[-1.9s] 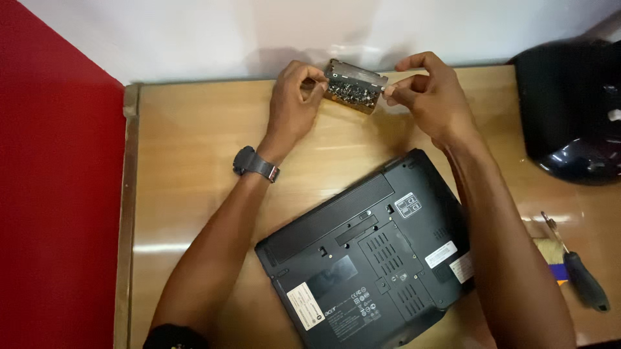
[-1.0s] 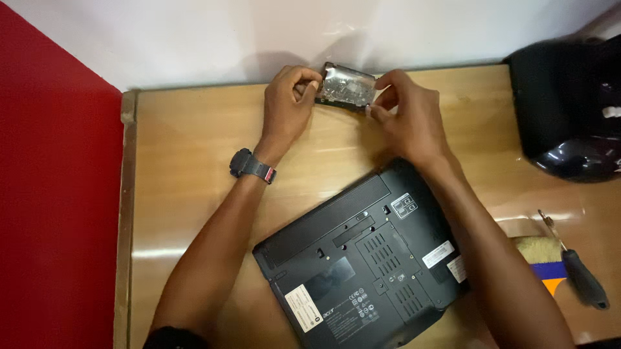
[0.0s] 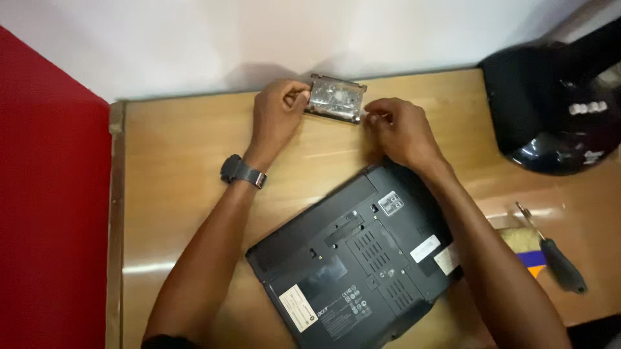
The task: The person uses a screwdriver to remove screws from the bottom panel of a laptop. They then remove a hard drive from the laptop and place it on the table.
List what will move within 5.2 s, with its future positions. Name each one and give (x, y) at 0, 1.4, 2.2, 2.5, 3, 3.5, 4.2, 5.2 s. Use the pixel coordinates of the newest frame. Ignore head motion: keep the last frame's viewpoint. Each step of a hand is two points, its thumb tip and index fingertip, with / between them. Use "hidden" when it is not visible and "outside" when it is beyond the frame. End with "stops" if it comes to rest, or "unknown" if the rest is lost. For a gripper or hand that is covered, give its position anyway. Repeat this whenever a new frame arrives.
metal hard drive caddy with clear cover: (336, 99) (335, 99) (324, 110) (325, 109) (327, 109) (328, 113) (337, 118) (358, 122)
left hand: (306, 95)/(308, 89) (308, 93)/(309, 87) (312, 103)/(303, 96) (327, 139)/(314, 96) (325, 138)/(319, 93) (327, 141)/(318, 97) (337, 144)/(345, 98) (340, 136)/(343, 96)
right hand: (375, 116)/(365, 110) (360, 110)/(361, 87) (353, 116)/(344, 90) (355, 119)/(347, 86) (351, 130)/(338, 89) (360, 132)/(347, 84) (574, 254)/(578, 239) (558, 270)/(570, 257)

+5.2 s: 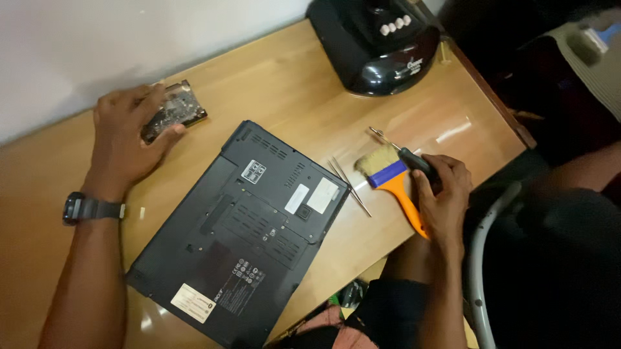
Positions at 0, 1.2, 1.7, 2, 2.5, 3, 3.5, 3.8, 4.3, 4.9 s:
metal hard drive caddy with clear cover: (174, 111) (173, 111) (172, 113) (169, 135) stops
red and tan screwdriver: hidden (602, 171) (523, 223) (407, 282) (306, 306) (328, 301) (349, 296) (361, 269) (349, 274) (322, 279)
left hand: (181, 129)/(167, 90) (164, 112)/(137, 73) (156, 111)/(125, 70) unknown
right hand: (418, 173)/(423, 157) (605, 174)/(599, 161) (518, 211)/(522, 237) (343, 298)/(343, 290) (285, 333)/(283, 324) (310, 324)/(305, 320) (341, 313)/(333, 306) (352, 284)/(345, 282) (344, 290)/(338, 296) (335, 292)/(337, 291)

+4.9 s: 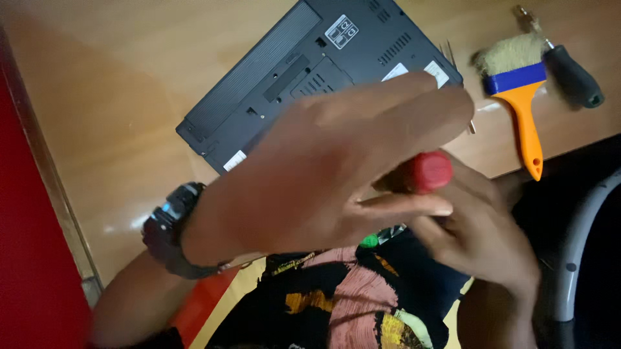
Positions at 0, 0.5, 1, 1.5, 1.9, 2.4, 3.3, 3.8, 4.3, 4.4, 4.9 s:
red and tan screwdriver: (415, 174) (448, 215) (424, 176) (416, 176) (400, 189) (383, 197) (392, 199) (382, 199) (410, 198) (389, 192) (409, 192)
left hand: (462, 201)/(448, 146) (435, 221)/(482, 181) (470, 220)/(429, 159) (383, 203)/(387, 186) (378, 203)/(385, 184) (377, 210)/(384, 194) (382, 205)/(383, 193) (373, 204)/(381, 197) (373, 203)/(378, 191) stops
right hand: (409, 203)/(411, 202) (420, 213)/(438, 216) (431, 224)/(399, 187) (423, 228)/(458, 151) (416, 226)/(404, 173) (420, 244)/(392, 202) (435, 283)/(395, 208) (447, 264)/(385, 211) (445, 270)/(387, 199) (426, 251)/(411, 199) (457, 252)/(402, 199)

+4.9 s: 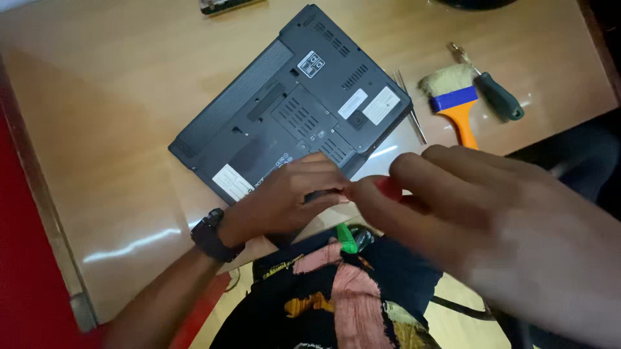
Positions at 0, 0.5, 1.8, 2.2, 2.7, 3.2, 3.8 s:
red and tan screwdriver: (374, 188) (363, 181) (390, 181) (393, 174) (377, 178) (370, 182) (321, 209)
left hand: (346, 202)/(351, 192) (344, 199)/(349, 191) (347, 207)/(356, 190) (336, 254)/(349, 243) (332, 280)/(332, 264) (322, 289)/(324, 268) (298, 241)/(299, 231)
right hand: (410, 231)/(365, 190) (417, 222)/(361, 175) (411, 211)/(400, 167) (440, 140)/(404, 116) (424, 141)/(387, 116) (418, 144)/(384, 117) (353, 218)/(321, 187)

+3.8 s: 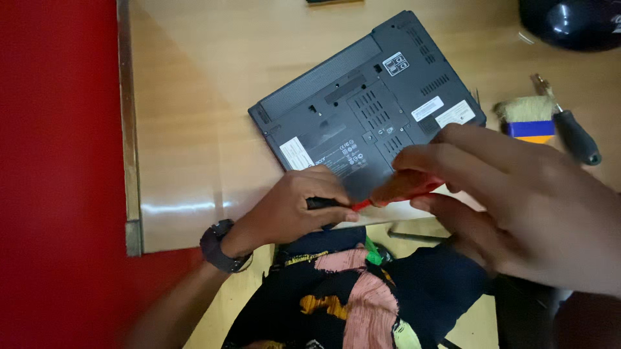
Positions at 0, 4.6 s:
red and tan screwdriver: (390, 191) (373, 227)
left hand: (356, 219)/(355, 213) (374, 241)/(390, 223)

